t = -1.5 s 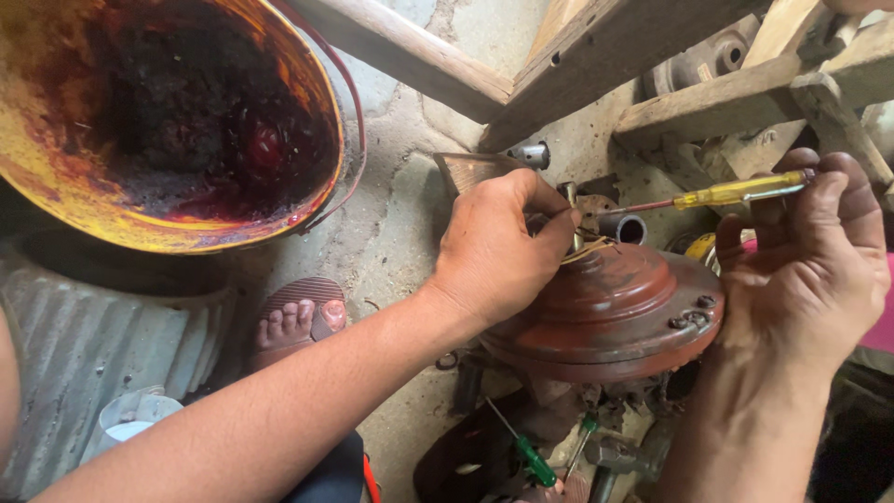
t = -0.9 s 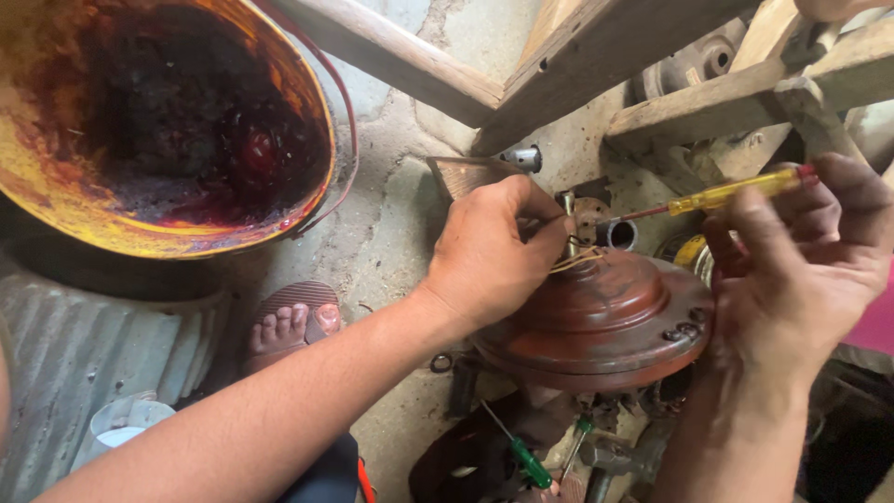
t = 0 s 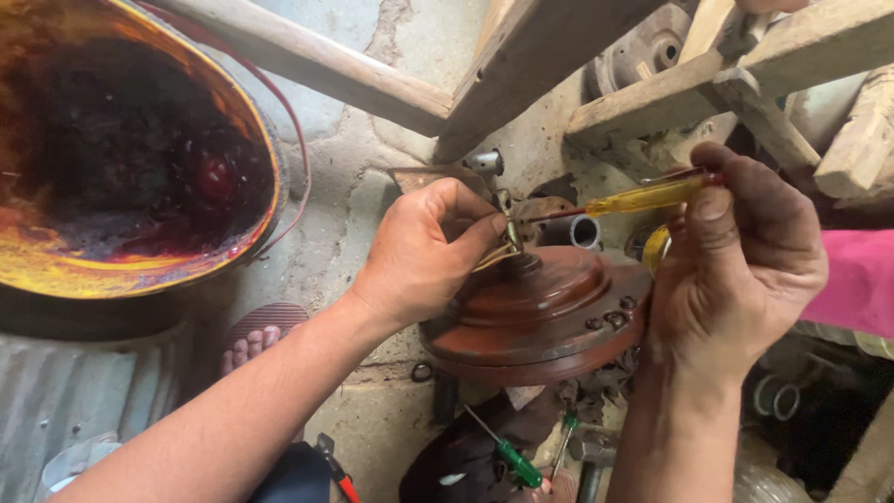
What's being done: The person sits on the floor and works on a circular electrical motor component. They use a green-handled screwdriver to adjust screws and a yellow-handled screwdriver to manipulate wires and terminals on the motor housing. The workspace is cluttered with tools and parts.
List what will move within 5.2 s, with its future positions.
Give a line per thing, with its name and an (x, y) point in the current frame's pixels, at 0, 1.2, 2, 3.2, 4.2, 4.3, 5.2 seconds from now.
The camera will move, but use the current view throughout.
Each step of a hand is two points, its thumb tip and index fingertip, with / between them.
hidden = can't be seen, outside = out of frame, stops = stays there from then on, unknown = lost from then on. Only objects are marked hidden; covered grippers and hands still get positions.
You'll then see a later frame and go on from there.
yellow tester screwdriver with red cap: (624, 201) (650, 185) (640, 190) (626, 197) (632, 209) stops
round reddish-brown fan motor: (535, 310) (552, 302) (549, 302) (537, 308) (537, 314) (535, 315) (530, 319)
left hand: (502, 223)/(487, 227) (535, 201)/(518, 212) (528, 223)/(512, 220) (510, 224)/(498, 217) (518, 224)/(496, 235) (521, 224)/(498, 241) (512, 224)/(489, 244)
right hand: (714, 197)/(728, 186) (760, 178)/(763, 160) (748, 189)/(759, 175) (728, 188)/(734, 180) (749, 197)/(761, 180) (744, 203)/(756, 186) (735, 208)/(739, 198)

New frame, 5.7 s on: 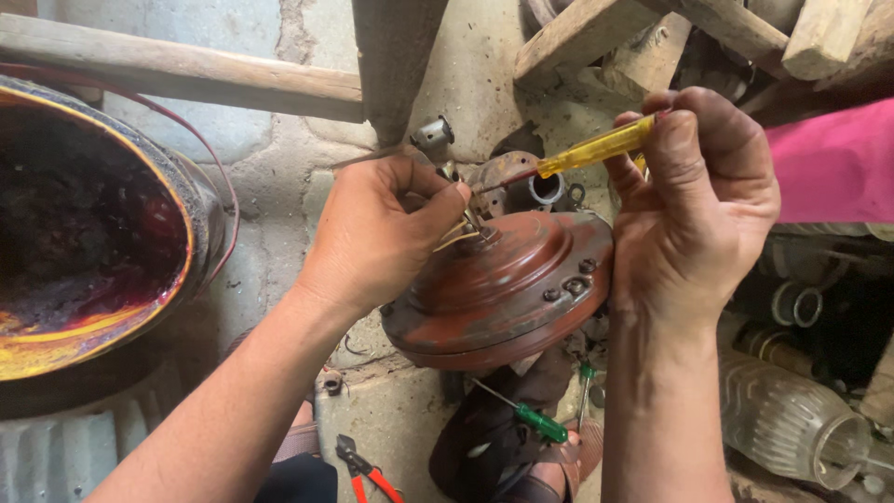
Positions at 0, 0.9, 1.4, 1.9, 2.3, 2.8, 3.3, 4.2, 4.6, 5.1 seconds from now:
yellow tester screwdriver with red cap: (573, 156) (568, 166) (570, 166) (574, 172) (580, 179) (580, 178) (578, 176) (577, 173) (574, 182) (583, 171)
left hand: (462, 191)/(449, 214) (462, 194)/(455, 217) (457, 200)/(450, 218) (461, 204)/(454, 220) (462, 209)/(455, 225) stops
right hand: (679, 132)/(689, 119) (659, 146)/(680, 139) (645, 146)/(671, 125) (658, 153)/(673, 139) (651, 167)/(669, 152) (652, 169)/(672, 150) (671, 169)/(682, 145) (660, 167)/(671, 146) (655, 173)/(665, 160) (651, 156)/(685, 134)

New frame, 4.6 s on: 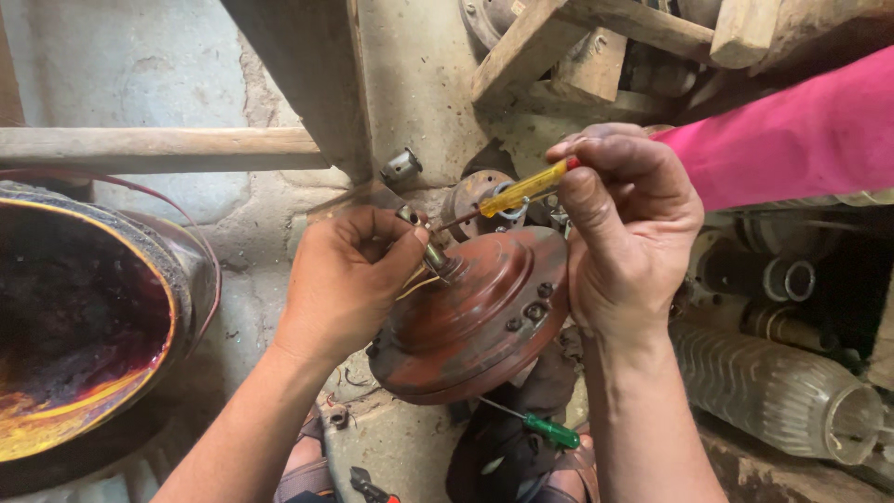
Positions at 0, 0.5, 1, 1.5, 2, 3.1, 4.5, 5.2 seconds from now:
right hand: (578, 179)/(587, 165) (571, 164)/(599, 139) (555, 156)/(605, 123) (561, 165)/(608, 137) (553, 166)/(603, 137) (557, 184)/(588, 175) (552, 178)/(578, 168) (548, 161)/(592, 176)

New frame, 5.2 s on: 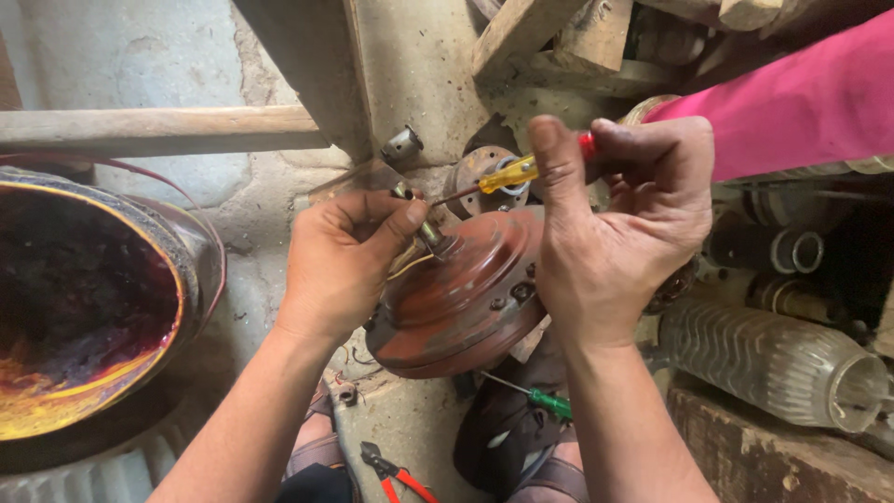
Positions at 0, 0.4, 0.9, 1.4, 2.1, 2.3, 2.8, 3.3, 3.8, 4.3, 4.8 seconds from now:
yellow tester screwdriver with red cap: (508, 175) (491, 177) (495, 186) (487, 180) (506, 165) (506, 168) (500, 170) (500, 177) (502, 179) (490, 199) (477, 196)
right hand: (548, 128)/(592, 143) (523, 155)/(576, 158) (534, 157)/(581, 175) (524, 168)/(567, 172) (505, 158)/(604, 118) (501, 156)/(609, 121) (495, 162)/(601, 125) (498, 163)/(603, 130) (498, 169)/(605, 140) (524, 179)/(592, 183) (500, 186)/(568, 185)

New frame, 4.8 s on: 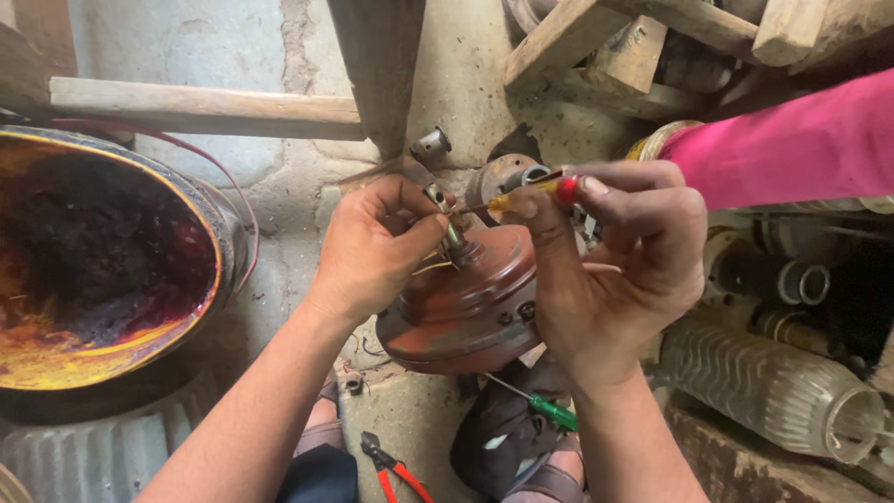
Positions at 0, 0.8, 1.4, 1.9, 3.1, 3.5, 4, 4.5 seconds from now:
yellow tester screwdriver with red cap: (514, 200) (512, 178) (516, 180) (531, 160) (480, 192) (480, 161) (507, 135) (487, 165)
round reddish-brown fan motor: (471, 296) (476, 292) (472, 286) (468, 285) (487, 274) (491, 279) (488, 271) (494, 271)
left hand: (444, 220)/(434, 221) (439, 220)/(426, 223) (416, 207)/(420, 206) (410, 249)/(430, 211) (441, 228)/(443, 219) (437, 244)/(441, 231) (436, 263)/(392, 155) (448, 259)/(425, 156)
right hand: (536, 193)/(603, 197) (519, 172)/(599, 150) (530, 145)/(608, 147) (504, 145)/(506, 106) (453, 219)/(451, 187) (451, 185)/(452, 143) (532, 100)/(599, 55) (500, 135)/(567, 81)

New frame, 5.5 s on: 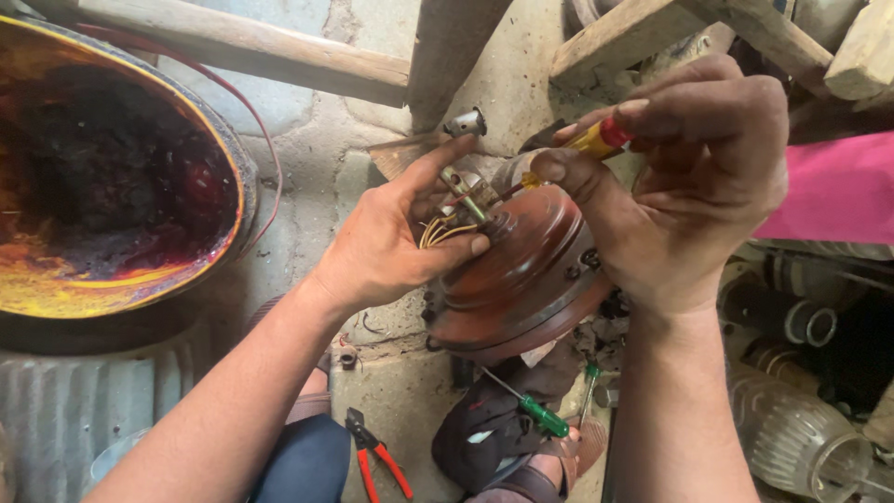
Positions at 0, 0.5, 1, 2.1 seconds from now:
yellow tester screwdriver with red cap: (552, 165) (565, 134) (585, 114) (601, 117)
round reddish-brown fan motor: (520, 271) (526, 262) (532, 252) (531, 248)
left hand: (479, 249)/(470, 139) (472, 235)/(462, 118) (481, 223)/(455, 113) (496, 217)/(476, 117)
right hand: (552, 159)/(648, 115) (634, 60)/(659, 78) (663, 63)/(676, 65) (703, 59)/(704, 54)

